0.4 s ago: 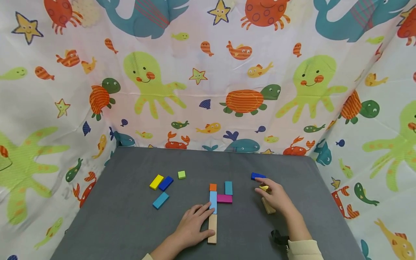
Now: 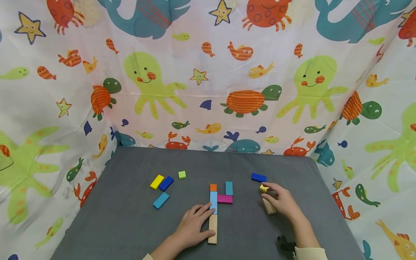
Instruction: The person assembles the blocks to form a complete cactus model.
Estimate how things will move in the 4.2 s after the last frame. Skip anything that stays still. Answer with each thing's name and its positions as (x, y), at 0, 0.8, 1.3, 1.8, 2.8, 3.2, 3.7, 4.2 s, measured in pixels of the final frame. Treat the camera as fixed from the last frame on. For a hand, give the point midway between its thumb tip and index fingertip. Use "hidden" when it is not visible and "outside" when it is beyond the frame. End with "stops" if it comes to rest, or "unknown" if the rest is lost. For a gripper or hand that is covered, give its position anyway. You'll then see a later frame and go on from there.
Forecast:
short plain wooden block: (269, 207) (269, 207) (269, 206) (268, 203) (252, 190) (249, 188) (245, 185) (243, 183)
right hand: (263, 189) (267, 200) (267, 205) (266, 201) (252, 189) (248, 186) (244, 184) (243, 181)

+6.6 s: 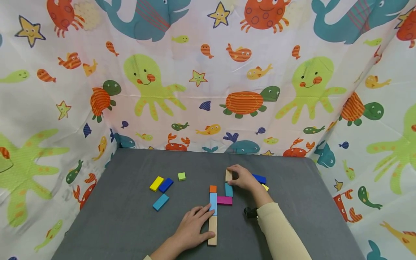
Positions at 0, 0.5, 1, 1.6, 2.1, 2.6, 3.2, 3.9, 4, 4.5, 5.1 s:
teal rectangular block: (161, 202) (161, 202) (161, 202) (161, 202) (161, 202) (161, 202) (161, 202) (161, 202) (162, 201) (162, 204) (169, 197)
right hand: (228, 174) (229, 175) (234, 174) (245, 177) (243, 183) (232, 185) (230, 189) stops

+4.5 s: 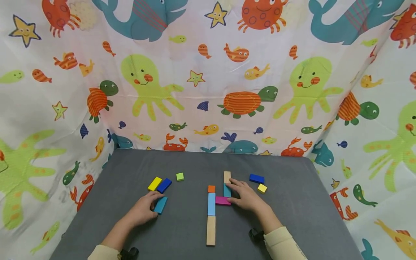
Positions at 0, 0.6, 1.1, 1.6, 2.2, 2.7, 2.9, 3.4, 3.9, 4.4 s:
teal rectangular block: (161, 205) (167, 198) (173, 190) (181, 187) (187, 185) (193, 181) (194, 178) (202, 175) (210, 175) (211, 177)
left hand: (164, 203) (171, 196) (177, 189) (184, 186) (191, 183) (196, 179) (198, 177) (206, 173) (212, 174) (213, 176)

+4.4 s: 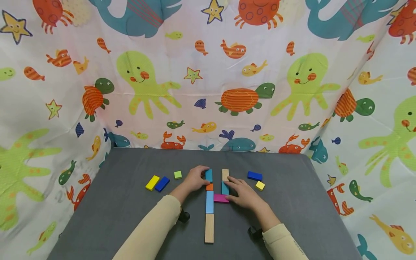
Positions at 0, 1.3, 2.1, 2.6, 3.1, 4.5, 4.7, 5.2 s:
left hand: (211, 174) (213, 175) (214, 188) (215, 201) (215, 205) unknown

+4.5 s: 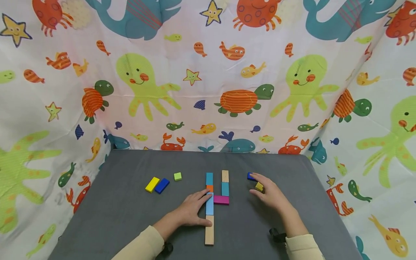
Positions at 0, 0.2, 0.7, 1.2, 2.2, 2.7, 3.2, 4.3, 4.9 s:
dark blue rectangular block: (252, 176) (252, 176) (252, 176) (252, 176) (255, 178) (257, 174) (256, 169) (236, 167) (222, 164)
right hand: (251, 182) (257, 183) (264, 182) (264, 176) (255, 176) (256, 172) (253, 169) (235, 165) (222, 162)

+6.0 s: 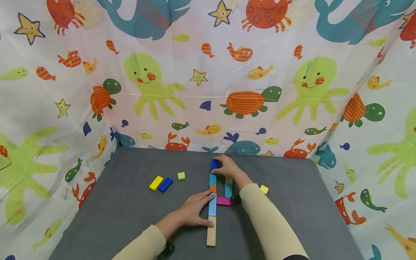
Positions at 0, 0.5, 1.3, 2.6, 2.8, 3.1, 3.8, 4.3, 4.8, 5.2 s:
small yellow cube: (265, 189) (265, 189) (265, 189) (265, 189) (265, 189) (265, 189) (263, 189) (257, 180) (249, 175) (243, 170)
right hand: (214, 164) (214, 166) (218, 159) (250, 174) (253, 177) (259, 181) (262, 188) (256, 180) (249, 175) (244, 169)

